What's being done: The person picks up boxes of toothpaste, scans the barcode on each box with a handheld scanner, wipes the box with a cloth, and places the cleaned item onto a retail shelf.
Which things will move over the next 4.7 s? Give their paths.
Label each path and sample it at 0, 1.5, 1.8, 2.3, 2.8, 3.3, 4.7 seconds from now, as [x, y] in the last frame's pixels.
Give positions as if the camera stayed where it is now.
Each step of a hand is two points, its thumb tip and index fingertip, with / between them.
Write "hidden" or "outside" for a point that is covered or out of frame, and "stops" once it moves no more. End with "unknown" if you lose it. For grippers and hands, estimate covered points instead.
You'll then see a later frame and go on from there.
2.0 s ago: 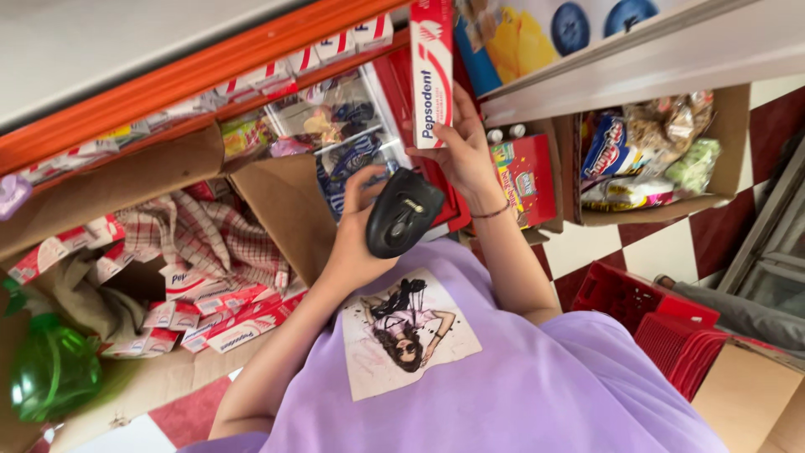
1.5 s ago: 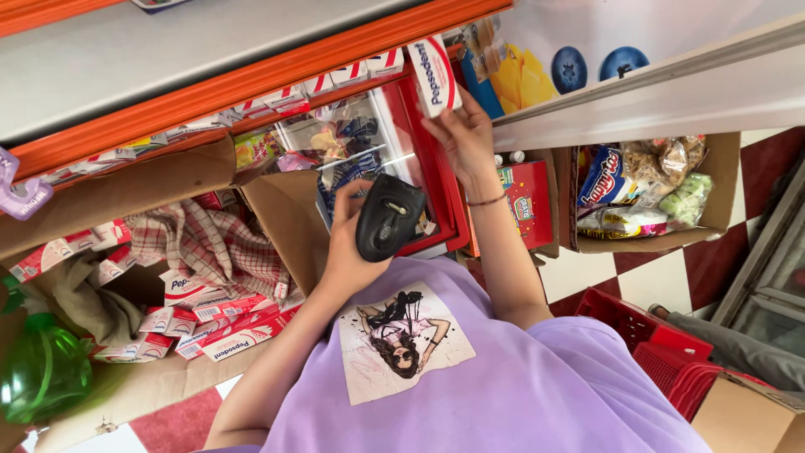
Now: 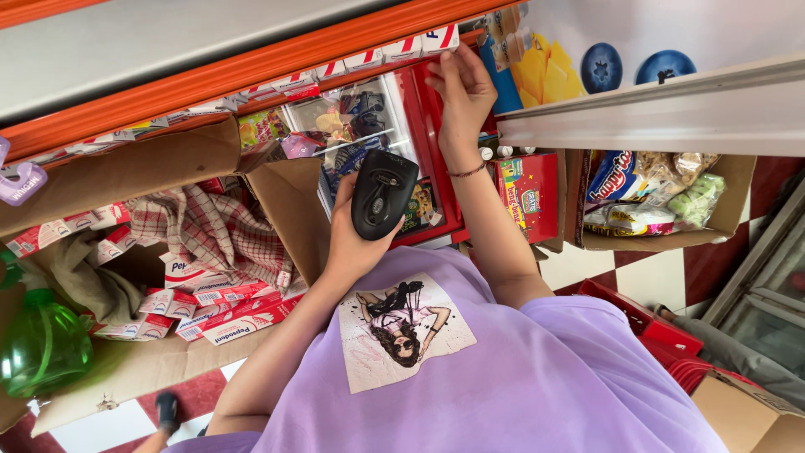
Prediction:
black handheld barcode scanner: [382, 194] [247, 222] [166, 267] [147, 270] [201, 334] [205, 334] [156, 250]
red and white Pepsodent toothpaste box: [233, 292] [233, 292] [233, 292] [233, 292] [268, 274] [266, 275] [267, 235]
left hand: [401, 217]/[390, 191] [304, 240]/[288, 225] [214, 281]/[197, 263] [187, 296]/[179, 282] [208, 370]/[196, 325] [213, 374]/[199, 325] [214, 277]/[189, 252]
right hand: [447, 56]/[454, 40] [421, 140]/[423, 121] [285, 272]/[277, 266] [278, 308]/[253, 271] [265, 283]/[260, 255] [268, 303]/[253, 257] [324, 275]/[311, 245]

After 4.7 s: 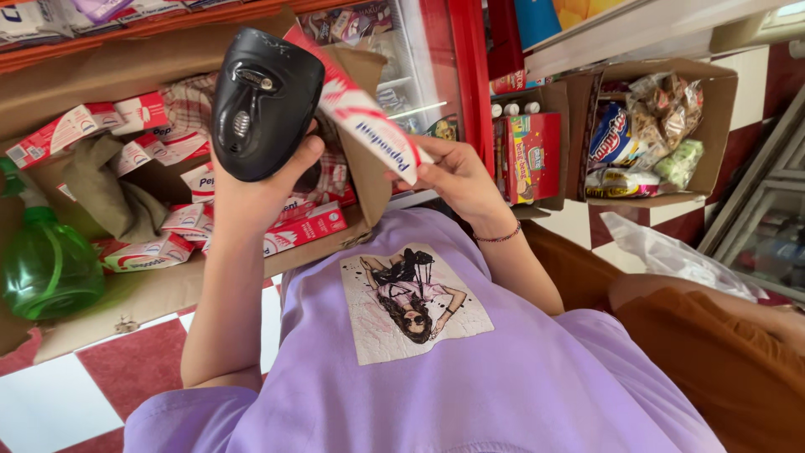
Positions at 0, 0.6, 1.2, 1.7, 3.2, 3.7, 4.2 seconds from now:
black handheld barcode scanner: [264, 103] [338, 104] [403, 70] [404, 69] [196, 128] [192, 153] [258, 165]
red and white Pepsodent toothpaste box: [362, 116] outside outside outside hidden hidden hidden
large red and white Pepsodent toothpaste box: [141, 113] [141, 113] [141, 113] [141, 113] [141, 113] [141, 113] [257, 80]
red and beige checkered cloth: [195, 107] [195, 107] [195, 107] [195, 107] [195, 107] [251, 203] [225, 230]
left hand: [319, 144]/[296, 113] [394, 126]/[359, 79] [446, 84]/[425, 45] [441, 83]/[422, 52] [235, 152]/[211, 136] [220, 179]/[192, 158] [257, 201]/[230, 171]
right hand: [415, 167]/[396, 139] [535, 61]/[532, 44] outside outside [281, 142]/[263, 80] [262, 210]/[251, 196] [294, 120]/[274, 71]

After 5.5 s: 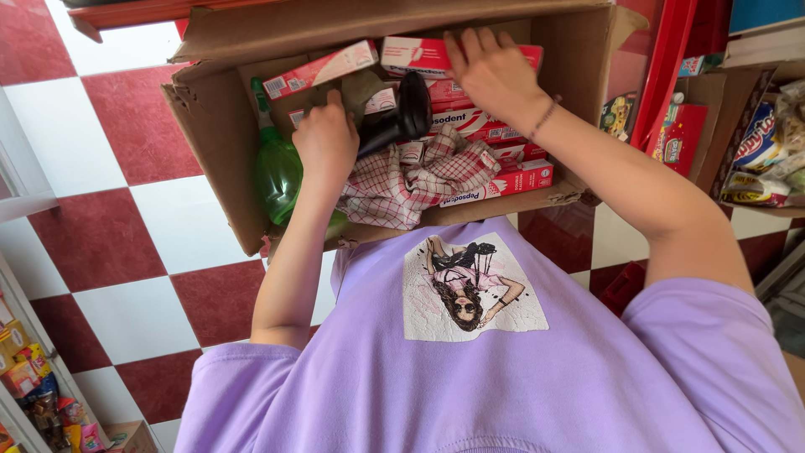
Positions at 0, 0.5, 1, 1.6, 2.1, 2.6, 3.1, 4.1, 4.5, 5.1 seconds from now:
black handheld barcode scanner: [405, 111] [427, 127] [463, 155] stops
large red and white Pepsodent toothpaste box: [459, 58] [582, 69] [757, 130] outside outside outside outside outside outside outside
olive green cloth: [358, 92] [416, 22] [775, 36] outside outside [784, 81] outside outside outside outside
left hand: [353, 118]/[334, 99] [356, 65]/[356, 52] [592, 112]/[646, 28] [674, 126]/[752, 68] [694, 195]/[777, 161] [655, 150]/[663, 118] [791, 98]/[768, 14] [743, 147]/[740, 112] [698, 41]/[681, 6] outside/[797, 11]
right hand: [452, 78]/[452, 34] [547, 92]/[516, 81] [539, 153]/[526, 133] [651, 153]/[653, 123] outside outside [730, 134]/[750, 84] outside [709, 142]/[730, 88] [701, 152]/[709, 93]

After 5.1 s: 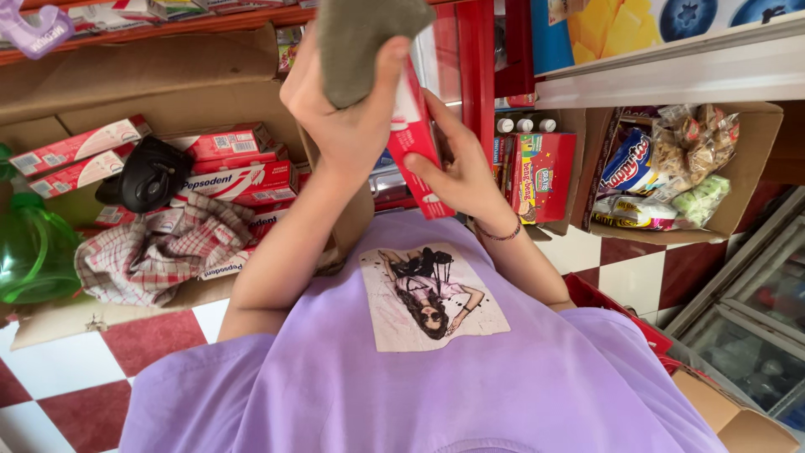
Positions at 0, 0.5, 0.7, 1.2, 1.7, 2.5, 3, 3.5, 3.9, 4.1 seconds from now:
large red and white Pepsodent toothpaste box: [413, 126] [503, 70] [519, 90] [432, 121] [334, 149] [327, 118] [363, 128] [375, 224] [371, 212] [384, 155]
olive green cloth: [362, 44] [461, 167] [413, 227] [248, 170] [178, 162] stops
red and beige checkered cloth: [163, 252] [163, 252] [163, 252] [163, 252] [223, 209] [274, 194] [336, 227] [358, 117] [302, 107] [266, 84]
left hand: [398, 43]/[373, 23] [446, 213]/[456, 184] [411, 242]/[415, 214] [277, 192]/[242, 155] [203, 218]/[182, 219] [287, 236]/[265, 189] [346, 256]/[351, 245] [385, 202]/[388, 151] [355, 184]/[336, 121] [307, 140]/[286, 7]
right hand: [412, 161]/[419, 104] [533, 93]/[483, 63] [574, 76]/[514, 43] [464, 118]/[408, 103] [352, 149]/[314, 155] [336, 163]/[321, 142] [374, 164]/[347, 129] [380, 153]/[368, 109] [409, 147]/[365, 108] [415, 150]/[342, 144]

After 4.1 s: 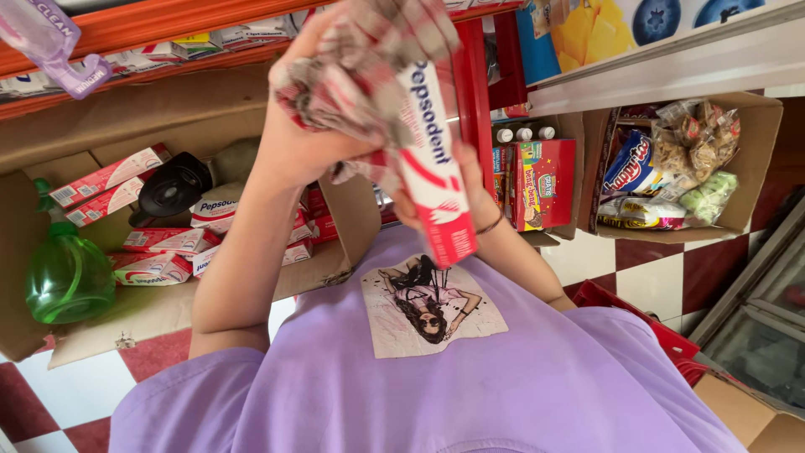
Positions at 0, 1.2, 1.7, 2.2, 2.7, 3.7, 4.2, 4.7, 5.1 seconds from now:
black handheld barcode scanner: [174, 185] [174, 185] [174, 185] [174, 185] [174, 185] [170, 181] [306, 250] [451, 272] [485, 253]
large red and white Pepsodent toothpaste box: [428, 151] [472, 33] [417, 204] [463, 78] [350, 147] [329, 183] [398, 192] [473, 161] [505, 141]
red and beige checkered cloth: [358, 76] [443, 174] [362, 85] [390, 189] [316, 192] stops
left hand: [378, 130]/[362, 14] [432, 238]/[446, 181] [369, 88]/[340, 44] [377, 228]/[368, 192] [206, 198]/[188, 162] [206, 213]/[174, 180] [316, 277]/[317, 229] [423, 291]/[424, 246] [461, 286]/[462, 235]
right hand: [458, 144]/[387, 144] [503, 82]/[466, 57] [413, 152]/[400, 129] [501, 31]/outside [369, 109]/[318, 133] [369, 173]/[301, 169] [449, 190]/[389, 181] [498, 151]/[449, 133] [530, 135]/[481, 132]

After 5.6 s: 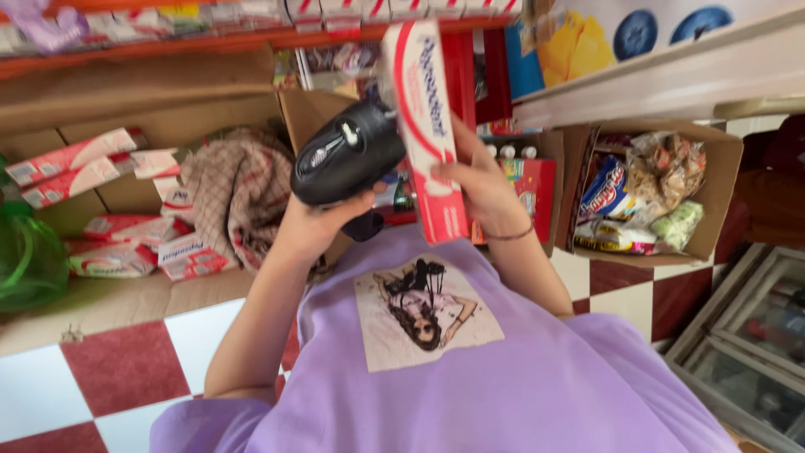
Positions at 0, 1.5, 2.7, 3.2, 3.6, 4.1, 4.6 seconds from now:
black handheld barcode scanner: [348, 154] [400, 155] [355, 111] [350, 103] stops
large red and white Pepsodent toothpaste box: [425, 132] [404, 56] [391, 12] [379, 3] stops
left hand: [370, 197]/[362, 154] [421, 185]/[410, 144] [385, 145]/[366, 116] stops
right hand: [433, 161]/[428, 102] [407, 122]/[396, 79] [417, 18]/[391, 27] [384, 22]/[378, 16] [387, 10]/[381, 11] outside/[381, 9] outside/[377, 14]

